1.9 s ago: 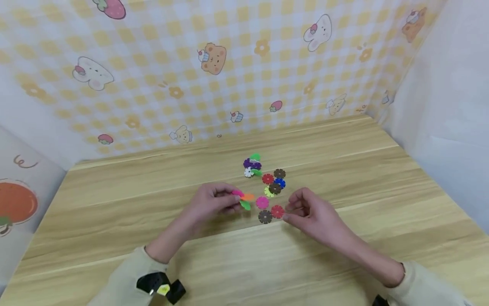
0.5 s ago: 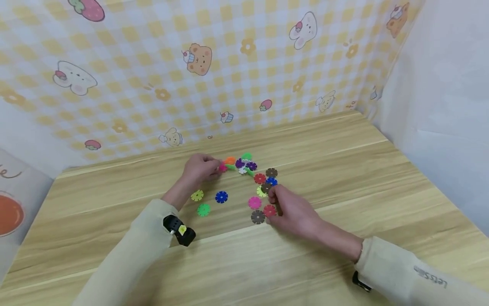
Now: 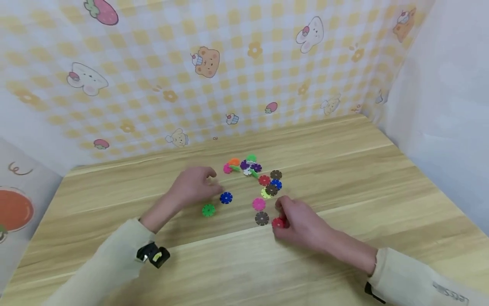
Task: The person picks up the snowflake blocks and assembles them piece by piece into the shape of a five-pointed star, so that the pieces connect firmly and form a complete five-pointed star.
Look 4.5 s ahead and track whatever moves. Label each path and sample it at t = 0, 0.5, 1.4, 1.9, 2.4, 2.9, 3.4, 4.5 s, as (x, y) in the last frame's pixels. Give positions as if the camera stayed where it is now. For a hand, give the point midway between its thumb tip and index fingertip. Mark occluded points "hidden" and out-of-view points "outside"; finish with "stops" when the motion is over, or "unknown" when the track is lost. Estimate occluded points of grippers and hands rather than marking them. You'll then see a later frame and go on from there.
red snowflake block: (279, 224) (275, 232) (275, 232) (274, 234) (275, 234) (278, 232) (276, 222) (248, 238)
blue snowflake block: (226, 198) (226, 198) (226, 198) (226, 197) (225, 198) (222, 199) (213, 190) (235, 238)
left hand: (217, 183) (225, 201) (223, 199) (222, 201) (221, 202) (218, 205) (213, 197) (230, 246)
right hand: (274, 221) (273, 230) (272, 227) (272, 229) (272, 233) (274, 239) (276, 223) (245, 237)

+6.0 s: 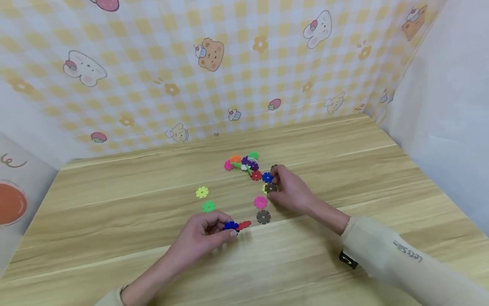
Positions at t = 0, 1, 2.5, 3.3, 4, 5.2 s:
red snowflake block: (244, 225) (261, 241) stops
blue snowflake block: (231, 226) (231, 222) (244, 232) (244, 227) (253, 230) (247, 230)
brown snowflake block: (271, 188) (277, 214) (259, 227) (257, 227) (262, 231) (258, 231)
left hand: (233, 235) (233, 227) (241, 236) (240, 227) (250, 226) (247, 235)
right hand: (267, 187) (274, 214) (259, 220) (261, 233) (261, 232) (258, 230)

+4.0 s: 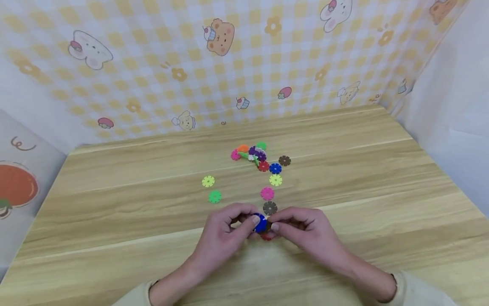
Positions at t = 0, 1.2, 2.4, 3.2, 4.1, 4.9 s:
red snowflake block: (267, 236) (267, 236) (277, 226) (267, 211) (263, 226) (245, 196)
blue snowflake block: (260, 224) (254, 223) (236, 217) (245, 220) (252, 227) (235, 200)
brown snowflake block: (270, 225) (265, 224) (249, 218) (257, 221) (261, 233) (246, 204)
left hand: (257, 219) (254, 228) (237, 220) (246, 223) (252, 232) (234, 201)
right hand: (268, 226) (265, 223) (267, 234) (265, 217) (262, 225) (286, 204)

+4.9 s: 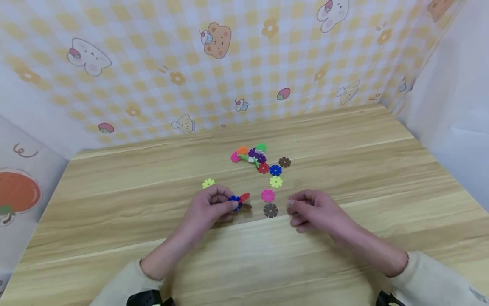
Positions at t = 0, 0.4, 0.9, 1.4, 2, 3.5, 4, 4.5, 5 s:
red snowflake block: (244, 198) (246, 176) (250, 164) stops
blue snowflake block: (235, 202) (238, 180) (242, 169) stops
brown snowflake block: (246, 207) (248, 182) (251, 170) stops
brown snowflake block: (270, 210) (270, 210) (270, 210) (271, 210) (279, 216) (291, 218) (267, 216) (257, 223) (255, 223)
yellow snowflake block: (208, 183) (208, 183) (208, 183) (208, 183) (208, 183) (203, 187) (241, 220) (245, 226) (243, 225)
left hand: (233, 203) (234, 177) (237, 165) (233, 163) (195, 173) (202, 187) (238, 219) (244, 230) (244, 228)
right hand: (286, 206) (282, 199) (272, 206) (268, 208) (275, 218) (292, 218) (270, 218) (260, 223) (257, 225)

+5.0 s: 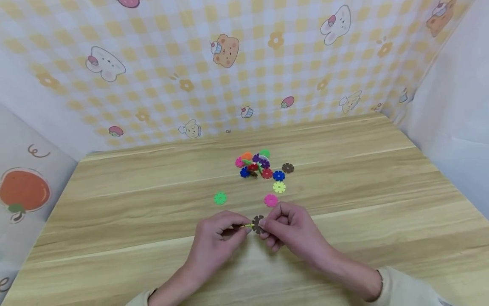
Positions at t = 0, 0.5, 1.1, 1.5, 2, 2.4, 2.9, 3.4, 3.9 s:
brown snowflake block: (258, 224) (260, 224) (250, 217) (247, 213) (247, 210) (246, 211) (250, 215) (253, 223) (251, 223)
yellow snowflake block: (248, 225) (250, 226) (239, 219) (237, 215) (236, 212) (236, 214) (240, 217) (244, 220) (245, 221)
pink snowflake block: (271, 201) (271, 201) (271, 201) (271, 201) (268, 202) (275, 206) (261, 215) (256, 214) (255, 216)
left hand: (247, 229) (251, 231) (240, 224) (237, 220) (237, 218) (236, 218) (239, 223) (245, 224) (241, 226)
right hand: (261, 226) (261, 227) (281, 221) (278, 210) (266, 204) (268, 215) (259, 213) stops

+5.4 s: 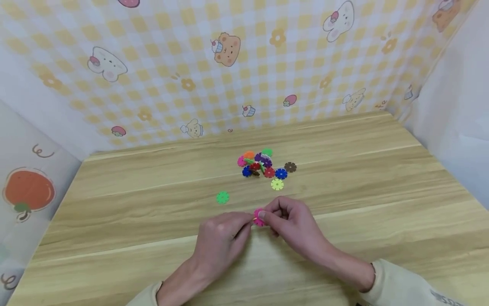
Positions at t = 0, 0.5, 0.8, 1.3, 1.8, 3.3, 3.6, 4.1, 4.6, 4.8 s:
brown snowflake block: hidden (234, 227) (228, 225) (231, 219) (229, 222) hidden hidden (254, 230) (254, 234) (252, 235)
yellow snowflake block: hidden (242, 225) (236, 225) (237, 224) (237, 225) (238, 214) (239, 216) (239, 218) stops
pink snowflake block: (260, 218) (255, 225) (250, 221) (250, 220) (250, 221) (250, 215) (251, 216) (253, 216) (253, 222) (252, 222)
yellow snowflake block: (277, 184) (277, 184) (277, 184) (277, 184) (273, 184) (268, 208) (263, 213) (264, 213) (262, 217) (260, 216)
right hand: (257, 217) (253, 221) (272, 209) (281, 191) (274, 182) (270, 209) (267, 218) (266, 221) (265, 229) (262, 229)

